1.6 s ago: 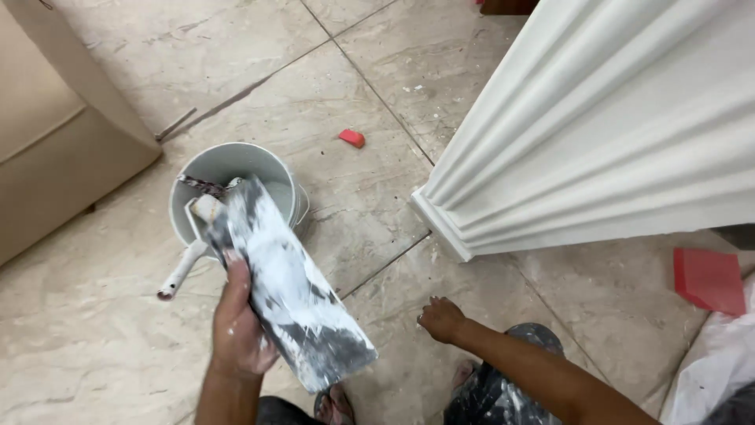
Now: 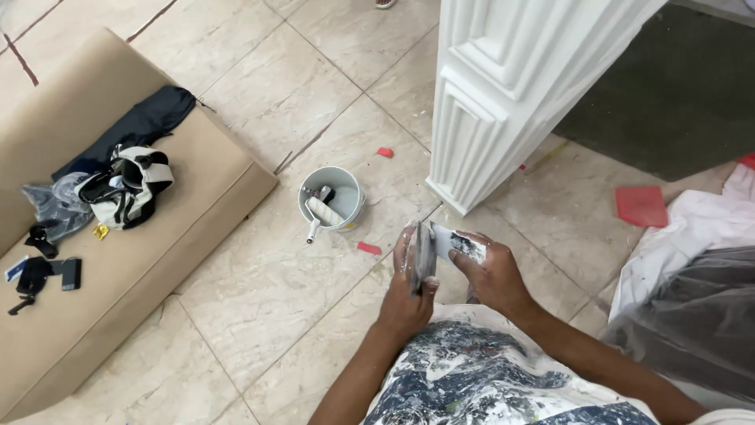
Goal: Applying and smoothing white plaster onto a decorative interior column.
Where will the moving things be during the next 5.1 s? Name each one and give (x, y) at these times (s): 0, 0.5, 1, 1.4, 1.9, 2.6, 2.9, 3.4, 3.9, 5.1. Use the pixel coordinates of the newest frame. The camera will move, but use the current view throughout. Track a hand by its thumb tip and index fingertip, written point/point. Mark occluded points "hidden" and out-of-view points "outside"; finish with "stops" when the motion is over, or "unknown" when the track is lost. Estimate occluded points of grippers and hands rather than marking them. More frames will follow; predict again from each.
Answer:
large plaster-covered metal scraper plate: (419, 257) (388, 290) (361, 304) (385, 315) (410, 313) (497, 263) (486, 247) (474, 271) stops
small metal putty blade: (458, 244) (442, 257) (426, 270) (413, 281) (446, 302) (517, 254) (504, 248) hidden hidden hidden
left hand: (435, 272)/(418, 235) (358, 270)/(374, 272) (329, 305)/(344, 299) (346, 296)/(373, 282) (391, 277)/(412, 277) (490, 230)/(503, 236) (484, 223)/(488, 231) (476, 255)/(466, 267) (485, 260)/(477, 269) (480, 280)/(469, 274)

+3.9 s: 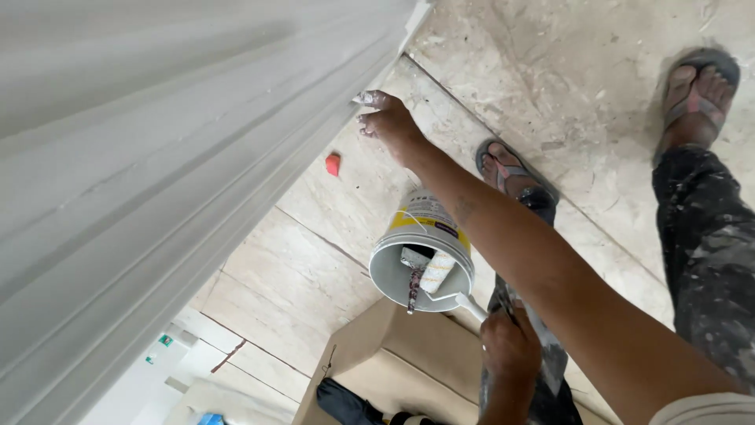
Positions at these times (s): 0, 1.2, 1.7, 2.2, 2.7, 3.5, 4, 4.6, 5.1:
large plaster-covered metal scraper plate: (528, 331) (525, 262) (536, 284) (548, 309) (561, 337) (576, 354) (575, 354) (573, 353) (543, 298)
left hand: (514, 301)/(518, 324) (543, 293)/(518, 287) (538, 282)/(517, 276) (527, 282)/(521, 288) (543, 285)/(537, 295) (559, 300)/(551, 307) (573, 314)/(538, 297) (553, 294)/(542, 301) (538, 289)/(527, 293)
right hand: (367, 133)/(355, 106) (316, 214)/(291, 161) (350, 166)/(342, 123) (336, 130)/(335, 81) (379, 134)/(350, 97) (374, 152)/(365, 103) (355, 219)/(341, 149) (366, 171)/(363, 111) (319, 172)/(319, 95)

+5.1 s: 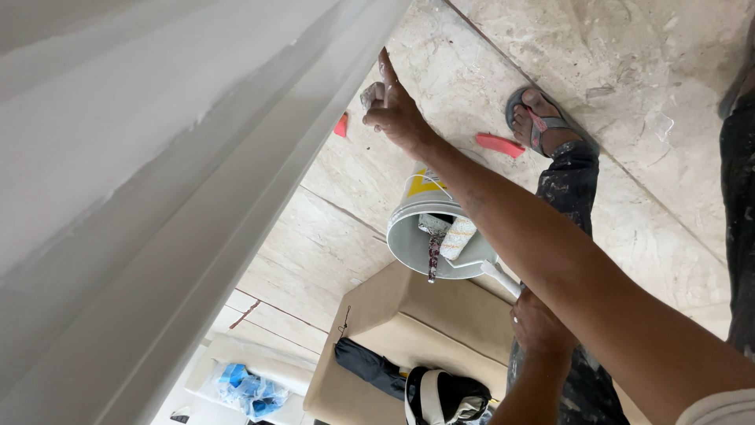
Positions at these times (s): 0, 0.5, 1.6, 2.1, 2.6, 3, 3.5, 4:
large plaster-covered metal scraper plate: (578, 304) (561, 255) (577, 363) (480, 342) (444, 328) (461, 290) (436, 287) (353, 301)
left hand: (573, 290)/(560, 293) (576, 299)/(553, 289) (562, 310)/(560, 329) (483, 288)/(474, 296) (452, 279)/(442, 282) (454, 264)/(447, 281) (414, 260)/(418, 283) (318, 277)/(335, 304)
right hand: (370, 123)/(385, 48) (343, 196)/(361, 103) (406, 96)/(413, 37) (212, 170)/(254, 82) (197, 164)/(231, 83) (564, 324)/(592, 300) (568, 406)/(583, 398) (577, 354)/(582, 358)

